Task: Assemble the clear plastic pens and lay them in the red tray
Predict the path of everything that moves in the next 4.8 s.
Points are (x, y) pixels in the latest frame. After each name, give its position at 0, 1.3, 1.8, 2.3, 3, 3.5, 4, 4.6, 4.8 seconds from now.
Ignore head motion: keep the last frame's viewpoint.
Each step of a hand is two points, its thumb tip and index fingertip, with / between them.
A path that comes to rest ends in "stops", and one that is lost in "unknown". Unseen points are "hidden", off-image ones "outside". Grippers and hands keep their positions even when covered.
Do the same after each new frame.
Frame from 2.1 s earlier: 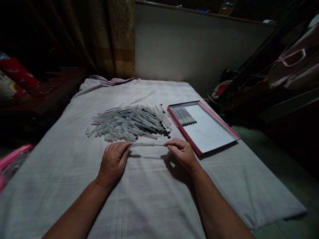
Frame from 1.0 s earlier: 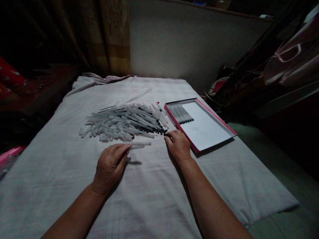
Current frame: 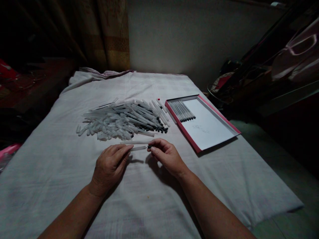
right hand: (149, 149)/(149, 146) (149, 151)/(147, 154) (149, 152)/(147, 149) (150, 152)/(148, 151) (150, 153)/(147, 150) (149, 152)/(147, 153) (147, 152)/(145, 156) (149, 146)/(148, 152) (144, 155)/(141, 150)

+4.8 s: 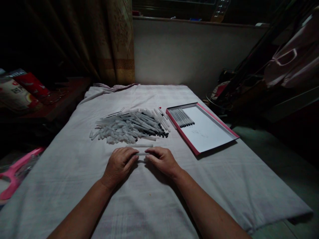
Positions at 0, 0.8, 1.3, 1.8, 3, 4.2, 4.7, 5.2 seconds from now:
clear plastic pen barrel: (141, 154) (145, 145) (145, 147) (144, 153) (144, 158) (188, 116) stops
clear pen cap: hidden (110, 140) (129, 146) (133, 154) (136, 159) hidden hidden hidden
left hand: (136, 156)/(137, 153) (111, 141)/(110, 140) (128, 151)/(130, 147) (132, 157)/(135, 154) (137, 161)/(139, 161) (133, 151)/(136, 149) stops
right hand: (147, 156)/(145, 152) (155, 148)/(151, 147) (155, 149)/(152, 148) (154, 154)/(151, 153) (151, 160)/(147, 163) (190, 116)/(190, 116) (192, 116)/(191, 117) (192, 122)/(191, 119)

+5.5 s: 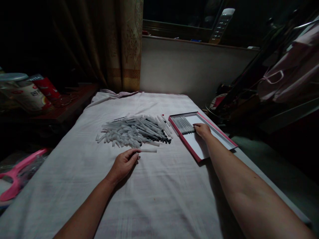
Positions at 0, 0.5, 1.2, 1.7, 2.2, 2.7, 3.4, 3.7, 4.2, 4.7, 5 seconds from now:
clear plastic pen barrel: (151, 143) (151, 143) (153, 143) (153, 142) (145, 152) (141, 150) (138, 149) (139, 150) (143, 150) (127, 143) (128, 142)
thin black ink refill: hidden hidden hidden hidden hidden hidden (167, 143) (165, 143) (149, 149) hidden hidden
left hand: (139, 155)/(141, 153) (140, 154)/(141, 152) (139, 152)/(137, 158) (138, 154)/(139, 153) (140, 156)/(141, 151) (136, 154)/(139, 149) (133, 153)/(137, 149) (135, 153)/(137, 150) (138, 157)/(141, 151) (126, 149)/(127, 145) (126, 148)/(125, 144)
right hand: (194, 127)/(191, 126) (199, 130)/(194, 128) (160, 146)/(159, 141) (163, 145)/(160, 143) (156, 151)/(152, 148) (161, 145)/(160, 144) (183, 135)/(183, 137) (181, 135)/(180, 138) (161, 147)/(158, 147) (151, 145)/(146, 141) (136, 146)/(137, 144)

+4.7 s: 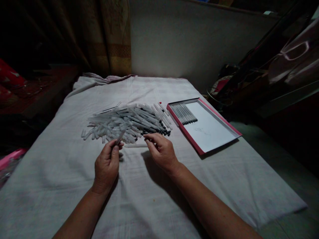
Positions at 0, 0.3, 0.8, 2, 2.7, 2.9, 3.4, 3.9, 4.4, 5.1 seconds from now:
clear plastic pen barrel: (119, 140) (120, 139) (129, 144) (136, 146) (134, 148) (135, 148) (135, 149) (137, 149) (139, 150) (139, 152)
small black pen end plug: hidden hidden hidden hidden (168, 134) (169, 134) (165, 139) (156, 142) (151, 147) (151, 148)
left hand: (117, 147)/(119, 141) (117, 146)/(117, 140) (125, 150)/(128, 143) (131, 153)/(134, 147) (131, 153)/(134, 147) (131, 154)/(134, 147) (132, 154)/(135, 148) (133, 155)/(136, 148) (134, 156)/(138, 148) (135, 157)/(138, 149)
right hand: (147, 141)/(141, 136) (131, 142)/(132, 139) (148, 138)/(150, 138) (156, 143)/(152, 137) (170, 136)/(168, 134) (169, 136)/(168, 133) (165, 136)/(165, 139) (156, 143)/(156, 142) (151, 148)/(152, 146) (153, 149)/(149, 149)

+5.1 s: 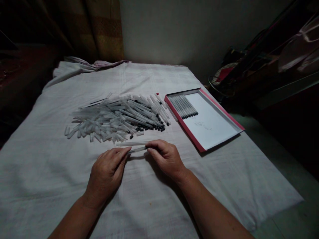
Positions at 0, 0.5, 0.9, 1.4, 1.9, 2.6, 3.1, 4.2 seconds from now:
clear plastic pen barrel: (132, 152) (133, 152) (132, 152) (133, 151) (132, 151) (133, 152) (135, 152) (142, 142)
left hand: (127, 158)/(132, 149) (127, 158)/(132, 150) (127, 158)/(132, 150) (127, 158)/(132, 150) (127, 158)/(131, 150) (127, 159)/(132, 150) (128, 159)/(133, 151) (116, 150)/(117, 144)
right hand: (148, 149)/(144, 149) (147, 151)/(145, 147) (148, 151)/(146, 148) (149, 150)/(147, 151) (149, 151)/(147, 149) (149, 150)/(148, 156) (146, 152)/(143, 147) (161, 141)/(155, 140)

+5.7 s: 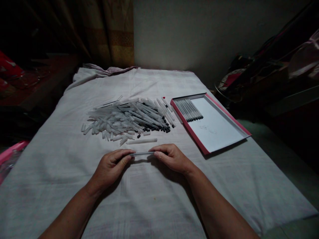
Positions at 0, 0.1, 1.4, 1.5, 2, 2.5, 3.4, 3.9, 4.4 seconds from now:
clear plastic pen barrel: (142, 153) (141, 154) (139, 152) (138, 153) (139, 150) (139, 153) (208, 105) (198, 109) (197, 109)
clear pen cap: (131, 155) (130, 155) (125, 153) (124, 154) (125, 149) (127, 153) (199, 97) (193, 102) (192, 102)
left hand: (131, 156)/(134, 154) (131, 156)/(134, 154) (128, 152)/(123, 165) (127, 152)/(122, 166) (125, 145)/(124, 161) (129, 148)/(123, 165) (111, 139)/(118, 151) (114, 140)/(119, 152) (116, 141)/(119, 151)
right hand: (154, 154)/(147, 155) (153, 154)/(146, 155) (152, 154)/(147, 153) (151, 154)/(147, 154) (152, 152)/(145, 151) (152, 154)/(146, 154) (209, 108)/(207, 107) (199, 110)/(197, 110) (200, 110)/(197, 111)

